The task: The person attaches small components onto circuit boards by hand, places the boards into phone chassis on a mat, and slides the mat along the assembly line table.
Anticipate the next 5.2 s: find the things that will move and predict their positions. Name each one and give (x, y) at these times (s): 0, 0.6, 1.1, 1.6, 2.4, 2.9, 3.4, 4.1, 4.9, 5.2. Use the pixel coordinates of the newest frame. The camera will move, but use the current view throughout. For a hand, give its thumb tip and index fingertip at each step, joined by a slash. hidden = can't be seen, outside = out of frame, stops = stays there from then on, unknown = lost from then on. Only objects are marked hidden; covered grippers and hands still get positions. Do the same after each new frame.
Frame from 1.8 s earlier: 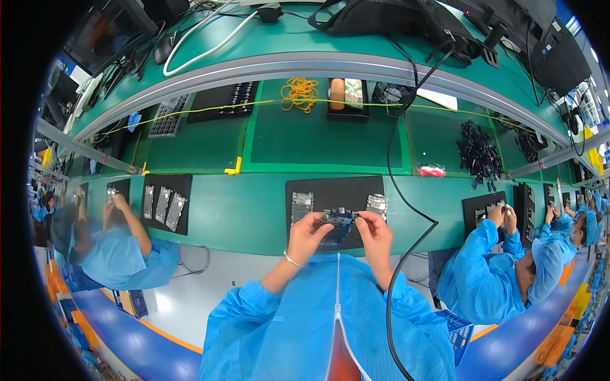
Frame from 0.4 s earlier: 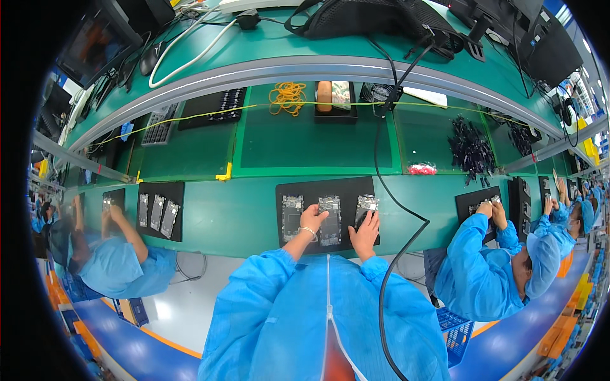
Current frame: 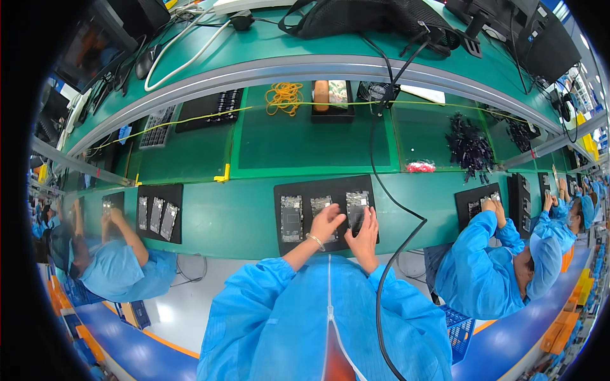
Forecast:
phone chassis: (322, 215) (322, 215) (322, 215) (322, 215) (322, 215) (322, 215) (322, 215) (339, 216) (345, 211) (338, 208)
phone chassis: (356, 211) (325, 230) (322, 234) (323, 239) (348, 240) (367, 224) (362, 208) (368, 198) stops
left hand: (342, 218)/(332, 203) (320, 229)/(318, 223) (315, 237)/(311, 230) (313, 241)/(311, 233) (336, 239)/(336, 229) (354, 227)/(355, 217) (352, 214)/(341, 195) (345, 223)/(322, 198) (347, 224)/(326, 198) (338, 216)/(321, 194)
right hand: (351, 230)/(368, 208) (349, 218)/(347, 210) (343, 230)/(346, 221) (342, 235)/(347, 228) (367, 231)/(364, 226) (374, 205)/(371, 206) (389, 199)/(385, 201) (346, 200)/(344, 201) (345, 200)/(343, 201) (351, 196)/(349, 197)

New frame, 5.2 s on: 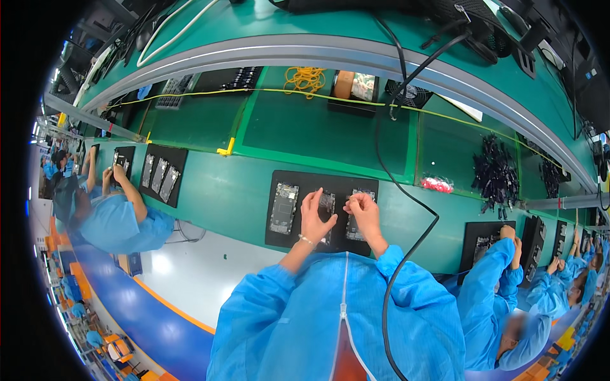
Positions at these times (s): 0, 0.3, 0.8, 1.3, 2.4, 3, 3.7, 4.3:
black foam mat: (322, 212) (322, 212) (322, 212) (322, 212) (322, 212) (340, 212) (482, 251) (482, 251)
black foam mat: (162, 174) (162, 174) (162, 174) (162, 174) (162, 174) (162, 174) (162, 174) (177, 174)
phone chassis: (283, 209) (283, 209) (296, 216) (315, 219) (287, 203) (316, 207) stops
left hand: (334, 217)/(320, 189) (323, 207)/(307, 185) (308, 219)/(292, 193) (324, 230)/(303, 201) (298, 206)/(284, 186) (304, 208)/(290, 202) (200, 209)/(195, 204) (197, 200)/(200, 201)
right hand: (351, 199)/(350, 199) (354, 202)/(353, 203) (336, 202)/(335, 202) (327, 207)/(329, 205) (426, 186)/(429, 186) (419, 203)/(418, 196) (351, 239)/(351, 235) (336, 248)/(337, 247)

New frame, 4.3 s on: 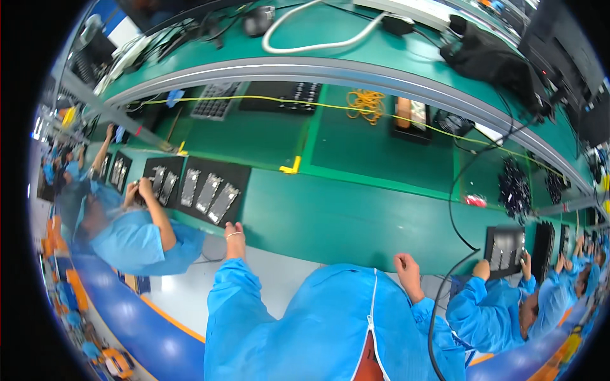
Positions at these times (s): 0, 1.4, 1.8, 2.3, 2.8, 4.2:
black foam mat: (212, 192) (371, 220) (386, 228) (377, 224) stops
phone chassis: (190, 188) (190, 188) (345, 222) (368, 240) (381, 247) (345, 218)
phone chassis: (208, 193) (208, 193) (208, 193) (208, 193) (208, 193) (367, 224)
left hand: (227, 222)/(230, 222) (332, 213)/(320, 197) (351, 222)/(345, 205) (365, 242)/(360, 222) (367, 252)/(367, 241) (373, 221)/(364, 210)
right hand: (398, 258)/(398, 257) (406, 233)/(413, 228) (390, 231)/(391, 223) (399, 233)/(395, 225) (401, 245)/(403, 238) (414, 250)/(411, 245)

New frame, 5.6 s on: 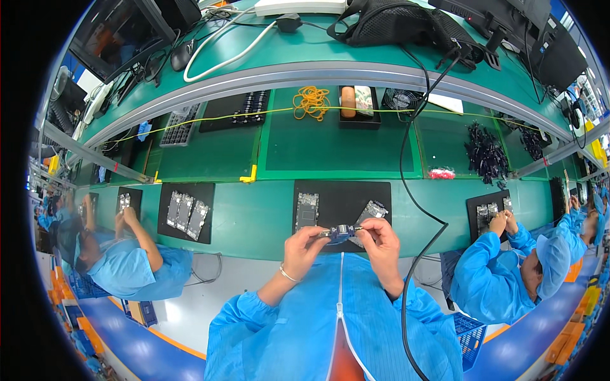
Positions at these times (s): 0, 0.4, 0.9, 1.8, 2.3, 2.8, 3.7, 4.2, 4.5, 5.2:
phone chassis: (340, 233) (346, 238) (336, 212) (339, 212) (339, 212) (339, 212) (339, 212) (339, 212) (341, 211) (355, 215)
phone chassis: (370, 218) (370, 218) (370, 218) (372, 228) (354, 233) (348, 235) (360, 245) (376, 219) stops
left hand: (326, 239)/(324, 231) (330, 239)/(329, 232) (335, 208)/(329, 201) (364, 228)/(360, 221) (341, 238)/(335, 230) (335, 244)/(332, 234) (345, 244)/(347, 235) (371, 216)/(366, 208) (347, 214)/(329, 193) (359, 235)/(335, 198)
right hand: (359, 232)/(363, 227) (362, 236)/(368, 230) (397, 234)/(395, 230) (394, 219)/(394, 213) (371, 228)/(371, 221) (365, 234)/(367, 228) (374, 233)/(372, 231) (412, 224)/(410, 224) (396, 229)/(394, 228) (363, 212)/(364, 210)

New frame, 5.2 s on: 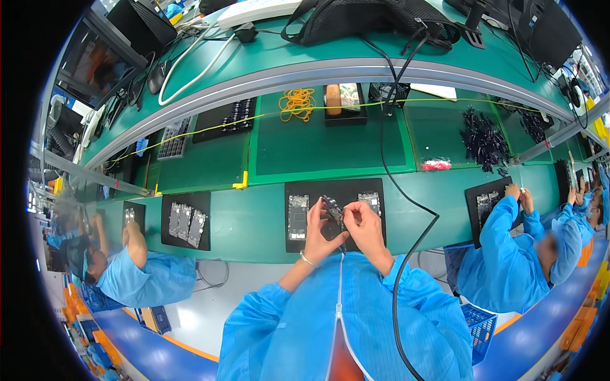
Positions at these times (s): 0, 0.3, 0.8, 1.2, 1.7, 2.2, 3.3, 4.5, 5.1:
black foam mat: (335, 214) (335, 214) (335, 214) (335, 214) (335, 214) (335, 214) (340, 220) (432, 211) (489, 208)
black foam mat: (186, 221) (186, 221) (186, 221) (186, 221) (186, 221) (186, 221) (186, 221) (179, 224) (206, 234)
phone chassis: (297, 217) (297, 217) (297, 217) (298, 215) (303, 223) (304, 223) (482, 211) stops
left hand: (347, 235)/(319, 199) (344, 235)/(317, 199) (343, 218)/(320, 194) (310, 215)/(288, 198) (316, 236)/(293, 205) (321, 236)/(295, 204) (302, 215)/(287, 213) (216, 252)/(216, 252) (248, 250)/(250, 254)
right hand: (347, 212)/(348, 209) (345, 214)/(347, 211) (368, 209)/(367, 208) (366, 218)/(365, 219) (324, 214)/(325, 212) (319, 215)/(321, 210) (418, 205)/(418, 205) (427, 190)/(427, 183) (316, 241)/(316, 236)

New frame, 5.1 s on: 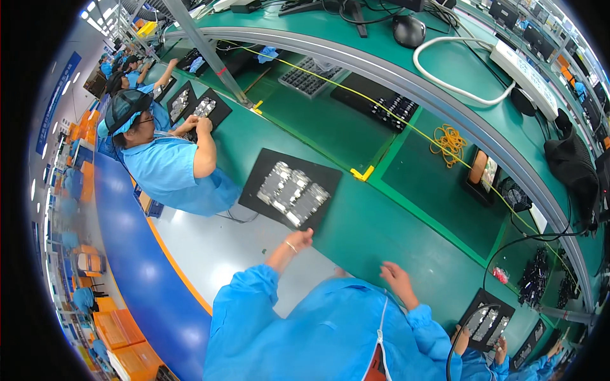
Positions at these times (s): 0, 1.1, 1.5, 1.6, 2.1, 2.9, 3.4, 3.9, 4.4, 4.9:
black foam mat: (291, 191) (414, 261) stops
phone chassis: (274, 182) (401, 252) (421, 276) (423, 280) (432, 291) (395, 251) stops
phone chassis: (291, 191) (291, 191) (291, 191) (291, 191) (291, 191) (291, 191) (410, 258) (413, 272) (416, 275) (414, 278)
phone chassis: (307, 205) (433, 285) (459, 295) stops
left hand: (311, 229)/(310, 233) (399, 245)/(395, 237) (408, 266)/(408, 258) (407, 270)/(407, 261) (405, 281)/(407, 273) (391, 240)/(390, 234) (416, 266)/(416, 246) (420, 272)/(422, 266) (416, 280)/(416, 272) (415, 283)/(418, 276)
right hand: (385, 270)/(385, 264) (436, 283)/(445, 277) (441, 271)/(439, 264) (440, 274)/(440, 268) (436, 286)/(441, 283) (435, 285)/(437, 280) (436, 304)/(435, 300) (446, 283)/(449, 276) (441, 289)/(446, 286) (440, 293)/(444, 290)

